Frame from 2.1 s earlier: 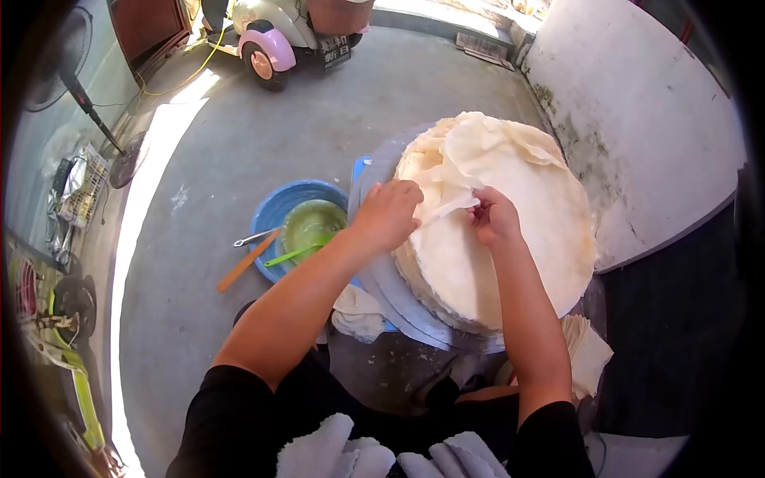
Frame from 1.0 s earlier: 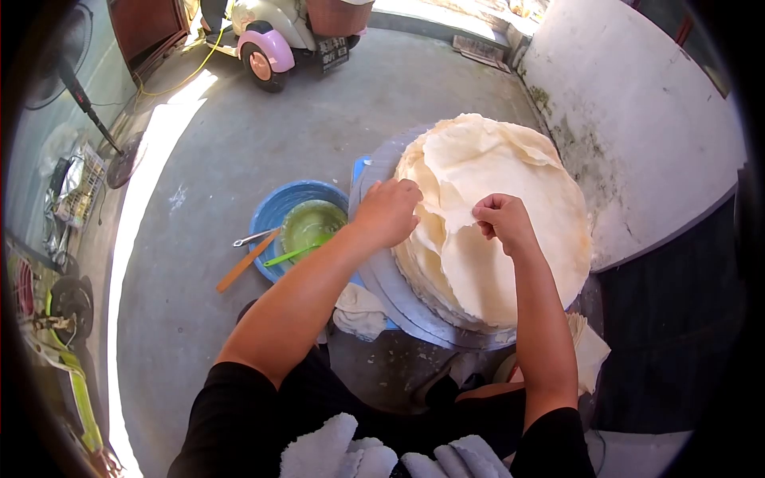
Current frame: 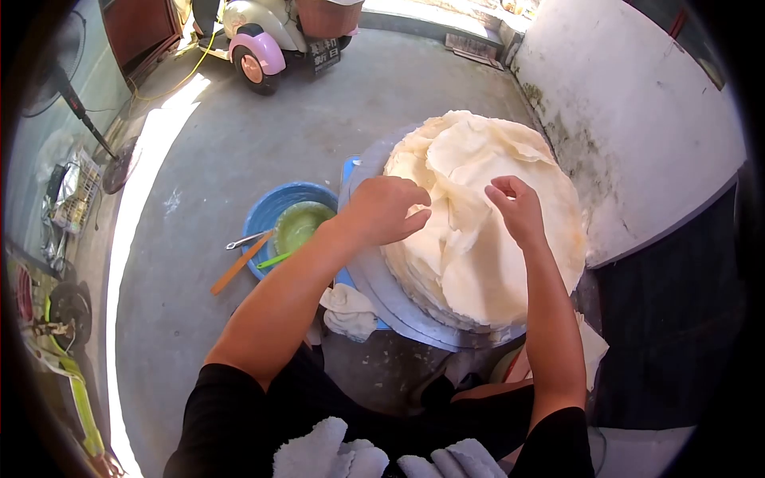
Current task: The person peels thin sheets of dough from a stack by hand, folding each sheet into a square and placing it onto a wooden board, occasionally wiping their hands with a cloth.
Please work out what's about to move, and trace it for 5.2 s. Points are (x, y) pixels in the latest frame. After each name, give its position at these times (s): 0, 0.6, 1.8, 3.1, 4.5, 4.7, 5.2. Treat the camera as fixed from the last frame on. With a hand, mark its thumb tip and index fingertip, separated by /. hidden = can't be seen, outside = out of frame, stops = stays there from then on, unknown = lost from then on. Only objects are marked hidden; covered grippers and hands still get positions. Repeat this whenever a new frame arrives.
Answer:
thin cream dough sheet: (493, 225) (487, 224) (492, 202) (552, 265) (700, 363) (695, 349) (695, 205)
left hand: (421, 218)/(422, 210) (431, 168)/(422, 167) (446, 117)/(434, 117) (490, 177)/(495, 147) (542, 272)/(557, 230) (668, 360)/(680, 293) (719, 123)/(687, 93)
right hand: (485, 193)/(494, 186) (460, 161)/(454, 163) (522, 143)/(524, 150) (623, 328)/(617, 309) unknown

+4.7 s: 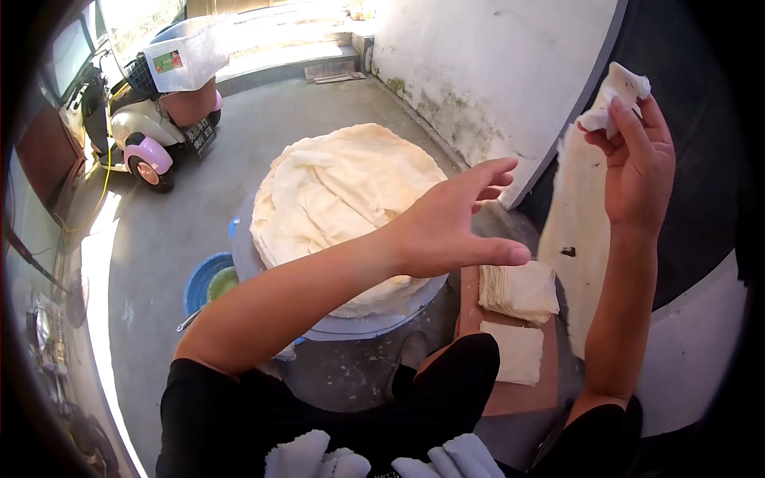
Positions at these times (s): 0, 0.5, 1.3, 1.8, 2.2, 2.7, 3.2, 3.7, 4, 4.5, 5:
thin cream dough sheet: (580, 215) (405, 95) (444, 163) (322, 100) (341, 152) (348, 266) (325, 225) (331, 231) (330, 231) (324, 235) (317, 192)
left hand: (520, 247)/(510, 176) (370, 10)/(354, 18) (429, 279)/(426, 236) (217, 75)/(224, 79) (198, 175)/(202, 164) (277, 361)/(288, 349) (243, 262)/(244, 262) (263, 298)/(262, 301) (266, 305)/(265, 308) (255, 300)/(261, 297) (194, 176)/(197, 175)
right hand: (622, 100)/(611, 77) (562, 32)/(547, 27) outside outside (514, 119)/(504, 109) (494, 278)/(482, 261) (406, 189)/(404, 192) (418, 223)/(430, 234) (411, 226)/(421, 234) (418, 210)/(421, 211) (454, 111)/(455, 109)

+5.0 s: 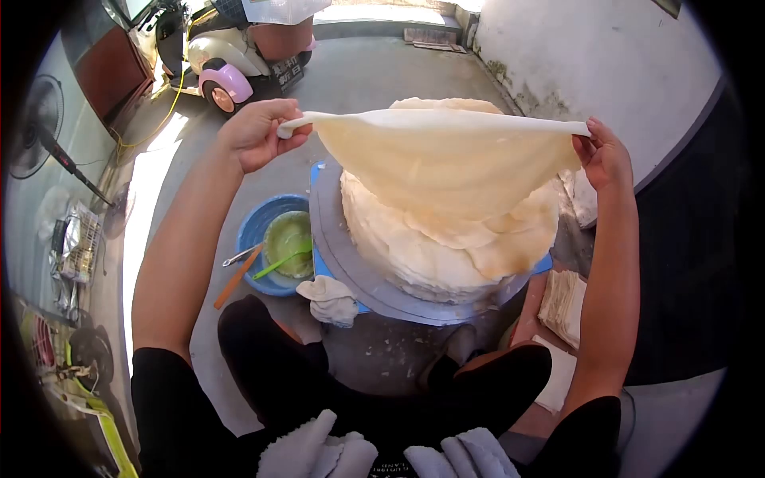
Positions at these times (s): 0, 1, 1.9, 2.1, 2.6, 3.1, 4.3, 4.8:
thin cream dough sheet: (442, 161) (451, 223) (416, 227) (413, 226) (405, 224) (448, 226) stops
left hand: (298, 106)/(300, 106) (419, 262)/(427, 226) (481, 320)/(484, 287) (426, 308)/(418, 292) (344, 242)/(347, 241) (455, 259)/(453, 248) (413, 279)/(415, 271) (444, 265)/(438, 217)
right hand: (589, 121)/(587, 118) (548, 259)/(549, 254) (440, 238)/(434, 218) (454, 218)/(458, 195) (425, 260)/(432, 223) (414, 312)/(421, 275) (469, 263)/(477, 264) (465, 250)/(485, 242)

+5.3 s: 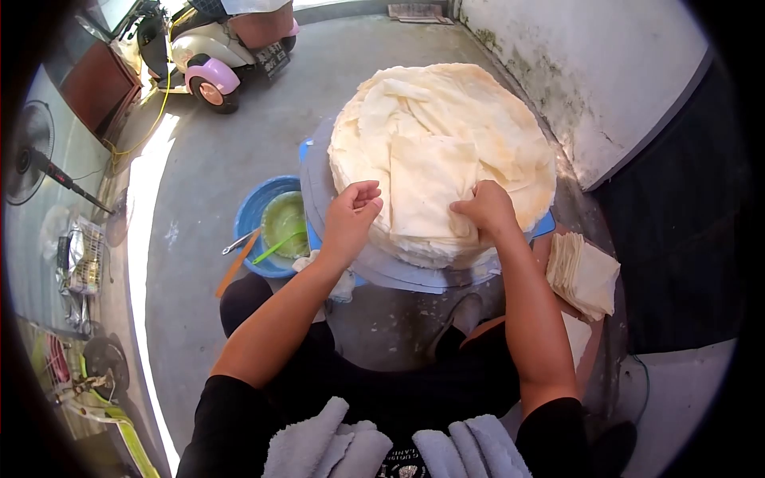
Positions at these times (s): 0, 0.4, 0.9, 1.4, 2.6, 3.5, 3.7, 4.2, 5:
thin cream dough sheet: (432, 188) (434, 186) (469, 199) (606, 352) (561, 341) stops
left hand: (380, 200)/(377, 185) (399, 236)/(391, 229) (409, 213)/(402, 210) (429, 258)/(434, 252) (426, 260)/(428, 256) (432, 262)/(434, 257) (428, 256)/(432, 252) (399, 221)/(400, 211) (383, 242)/(387, 225)
right hand: (457, 211)/(471, 204) (464, 202)/(474, 199) (505, 191)/(502, 179) (628, 356)/(630, 347) (558, 364)/(562, 361) (533, 323)/(550, 307) (537, 321)/(551, 308) (496, 166)/(498, 165) (509, 57)/(515, 57)

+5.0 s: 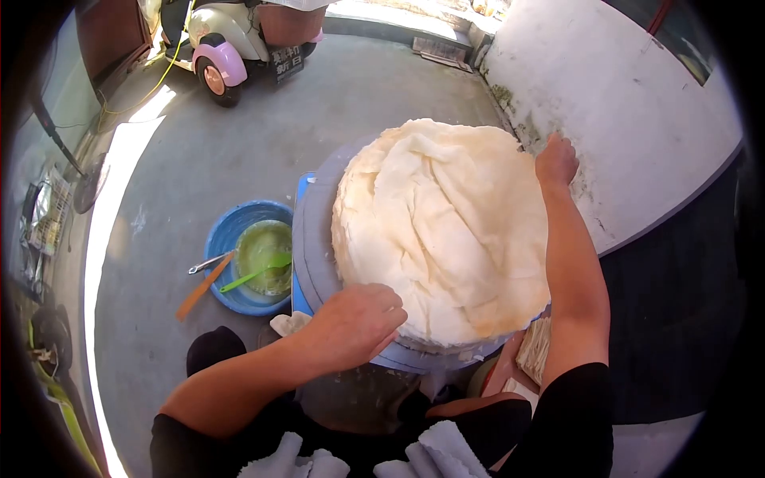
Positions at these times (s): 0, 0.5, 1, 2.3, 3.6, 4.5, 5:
thin cream dough sheet: (448, 221) (448, 224) (448, 224) (493, 310) (644, 310) (459, 266) (460, 262)
left hand: (389, 337)/(399, 321) (398, 345)/(408, 329) (388, 333)/(396, 313) (418, 379)/(436, 349) (523, 104)/(516, 125) (373, 365)/(372, 361) (394, 264)/(382, 254)
right hand: (547, 143)/(552, 145) (462, 181)/(481, 171) (448, 213)/(446, 210) (605, 438)/(606, 436) unknown

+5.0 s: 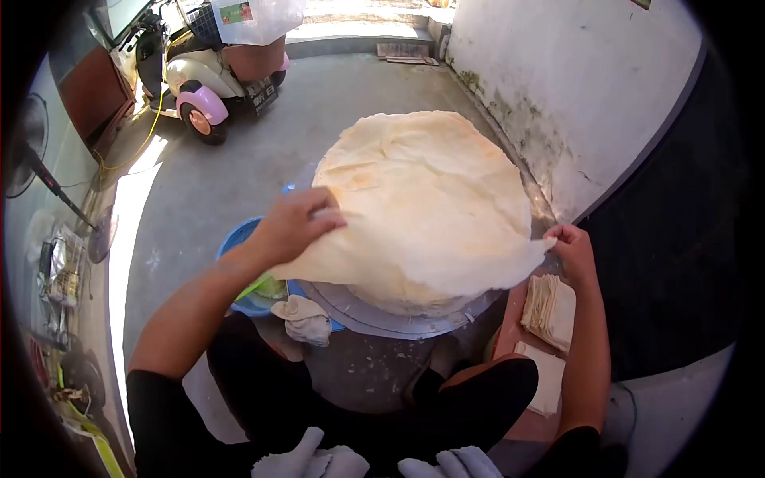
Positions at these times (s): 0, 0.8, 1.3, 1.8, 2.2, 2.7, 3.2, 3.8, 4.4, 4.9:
thin cream dough sheet: (424, 227) (419, 210) (417, 212) (417, 230) (401, 240) (398, 236) (393, 234) (402, 241) (433, 243) (424, 239)
left hand: (341, 223)/(332, 218) (315, 239)/(317, 244) (302, 244)/(304, 244) (475, 314)/(480, 276) (469, 324)/(473, 290) (441, 314)/(438, 284) (349, 280)/(357, 287) (337, 239)/(333, 240) (434, 239)/(434, 214) (432, 246)/(416, 204)
right hand: (547, 245)/(547, 242) (521, 250)/(528, 252) (545, 249)/(546, 250) (517, 226)/(514, 220) (411, 250)/(411, 248) (451, 203)/(449, 201) (430, 226)/(446, 197) (382, 319)/(390, 275) (453, 260)/(457, 259) (458, 267)/(459, 267)

